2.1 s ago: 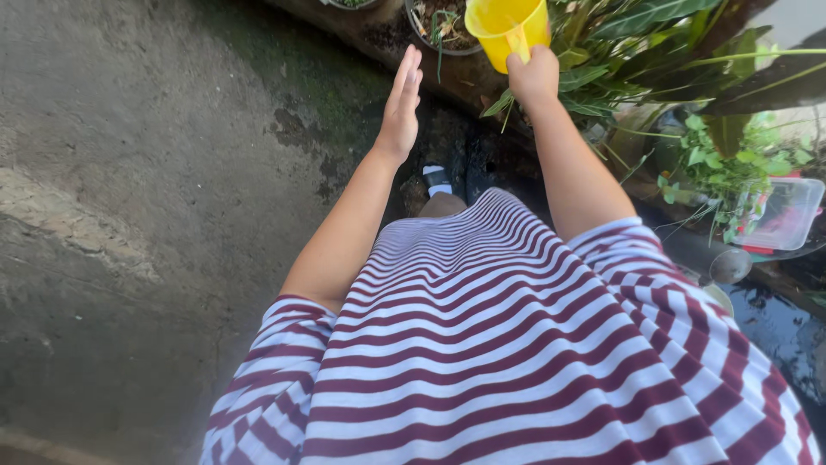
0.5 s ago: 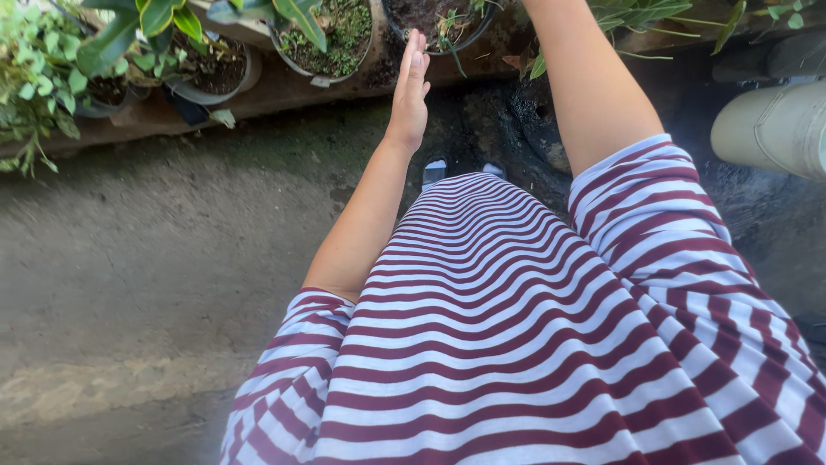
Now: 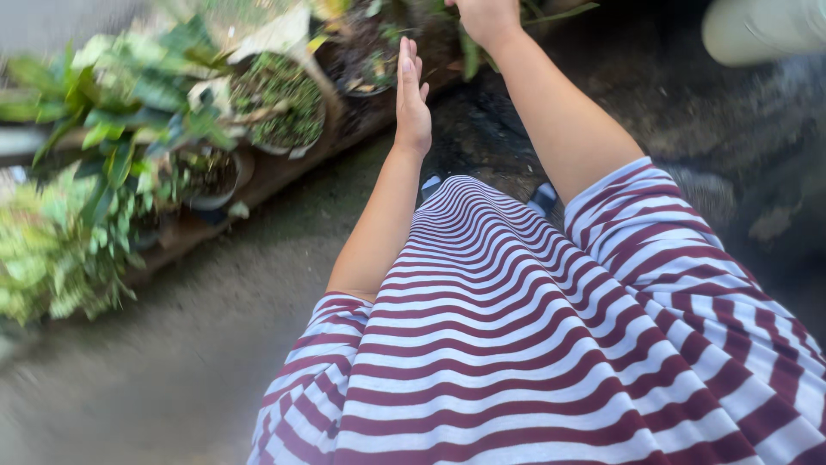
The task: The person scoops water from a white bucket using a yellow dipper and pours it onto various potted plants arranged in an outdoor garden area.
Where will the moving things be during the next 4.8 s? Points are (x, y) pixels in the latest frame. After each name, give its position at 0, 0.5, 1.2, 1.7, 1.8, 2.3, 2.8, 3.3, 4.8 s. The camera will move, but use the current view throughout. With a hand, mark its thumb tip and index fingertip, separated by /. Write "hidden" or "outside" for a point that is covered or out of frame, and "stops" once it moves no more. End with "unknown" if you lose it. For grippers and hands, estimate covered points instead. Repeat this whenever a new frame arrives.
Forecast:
yellow plastic dipper: hidden outside outside outside outside outside outside outside (480, 160)
left hand: (405, 65)/(404, 40) outside outside outside outside outside outside outside (518, 306)/(469, 290)
right hand: outside/(472, 4) outside outside outside outside (812, 13)/(805, 18) outside outside (537, 146)/(541, 153)

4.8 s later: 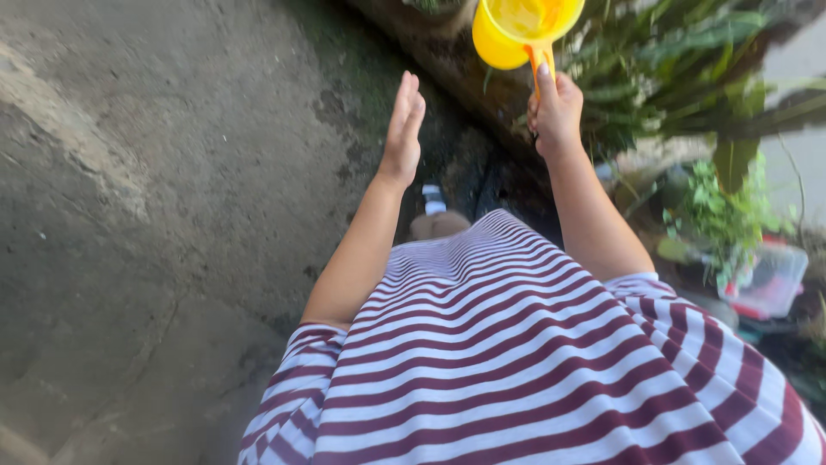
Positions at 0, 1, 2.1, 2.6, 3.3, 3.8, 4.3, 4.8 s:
yellow plastic dipper: (524, 26) outside hidden hidden hidden outside outside outside
left hand: (419, 101)/(408, 74) outside outside outside outside outside outside outside
right hand: (546, 67)/(536, 85) outside unknown

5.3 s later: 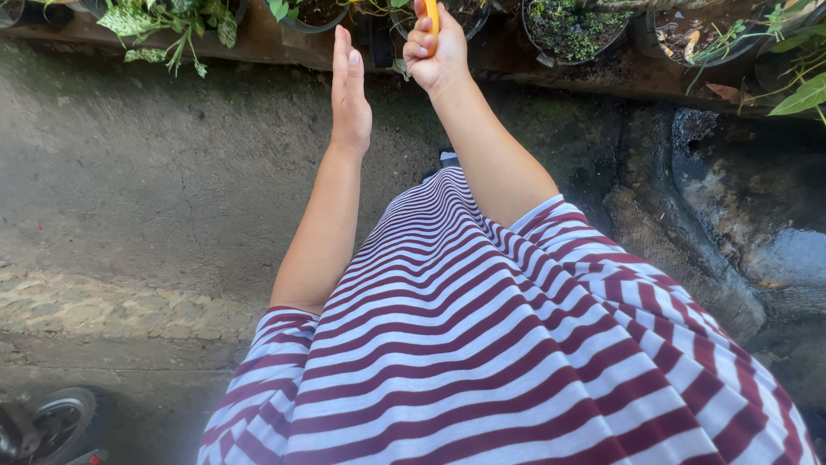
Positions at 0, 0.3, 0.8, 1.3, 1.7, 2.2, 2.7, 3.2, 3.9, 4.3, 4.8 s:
yellow plastic dipper: (432, 14) (431, 19) (413, 46) (805, 248) outside outside outside outside outside outside outside
left hand: (352, 58)/(338, 29) (359, 72)/(347, 42) (405, 104)/(398, 72) (715, 228)/(724, 190) outside outside outside outside outside outside outside
right hand: (438, 2)/(421, 4) (435, 16)/(420, 13) (497, 72)/(471, 74) (791, 306)/(776, 292) outside outside outside outside outside outside outside

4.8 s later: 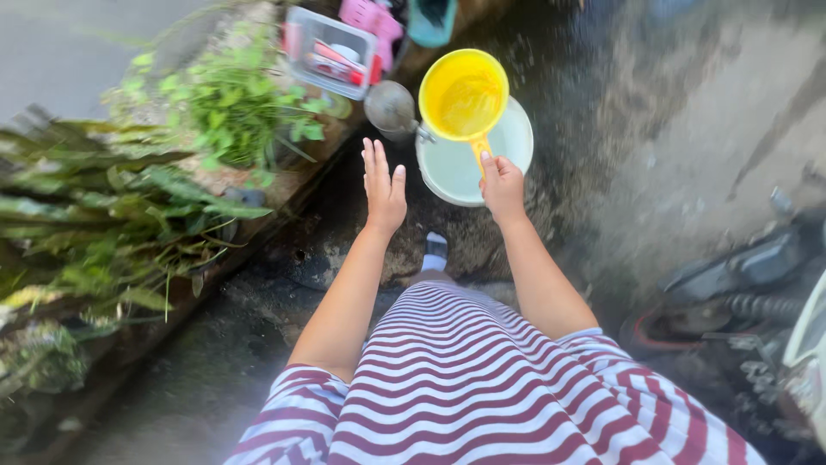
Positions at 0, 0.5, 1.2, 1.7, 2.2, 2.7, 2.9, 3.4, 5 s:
yellow plastic dipper: (463, 97) (115, 306) outside outside outside outside outside outside outside
left hand: (400, 170)/(377, 143) (134, 377)/(89, 369) outside outside outside outside outside outside outside
right hand: (485, 156)/(481, 173) (201, 321)/(227, 330) outside outside outside outside outside outside outside

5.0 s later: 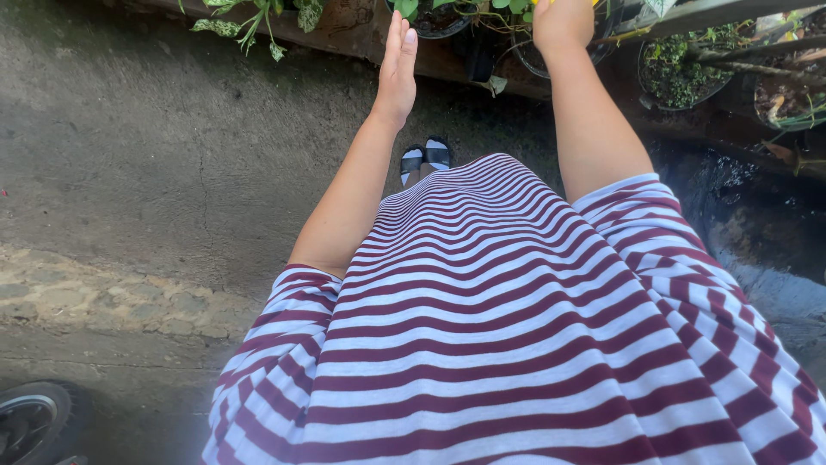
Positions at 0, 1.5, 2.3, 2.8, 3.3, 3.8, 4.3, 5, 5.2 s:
yellow plastic dipper: (542, 3) hidden hidden (624, 40) outside outside outside outside outside
left hand: (408, 39)/(396, 13) (397, 43)/(383, 18) (415, 58)/(403, 26) (557, 82)/(540, 41) (808, 287)/(812, 251) outside outside outside outside

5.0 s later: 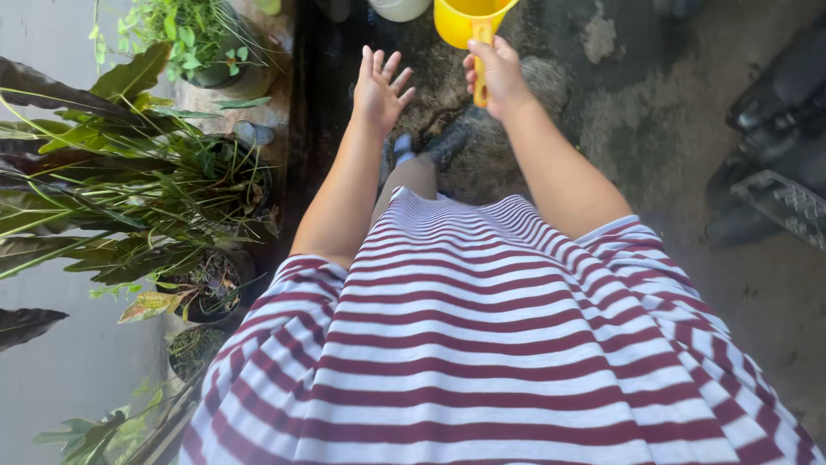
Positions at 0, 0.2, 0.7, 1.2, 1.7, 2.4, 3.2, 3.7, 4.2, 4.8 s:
yellow plastic dipper: (471, 19) outside outside outside outside outside (225, 165) (206, 462) outside outside
left hand: (364, 50)/(379, 49) outside outside outside outside outside (270, 272)/(257, 255) outside outside outside
right hand: (472, 43)/(473, 43) outside outside outside outside outside (285, 157)/(293, 144) (250, 442)/(253, 432) outside outside

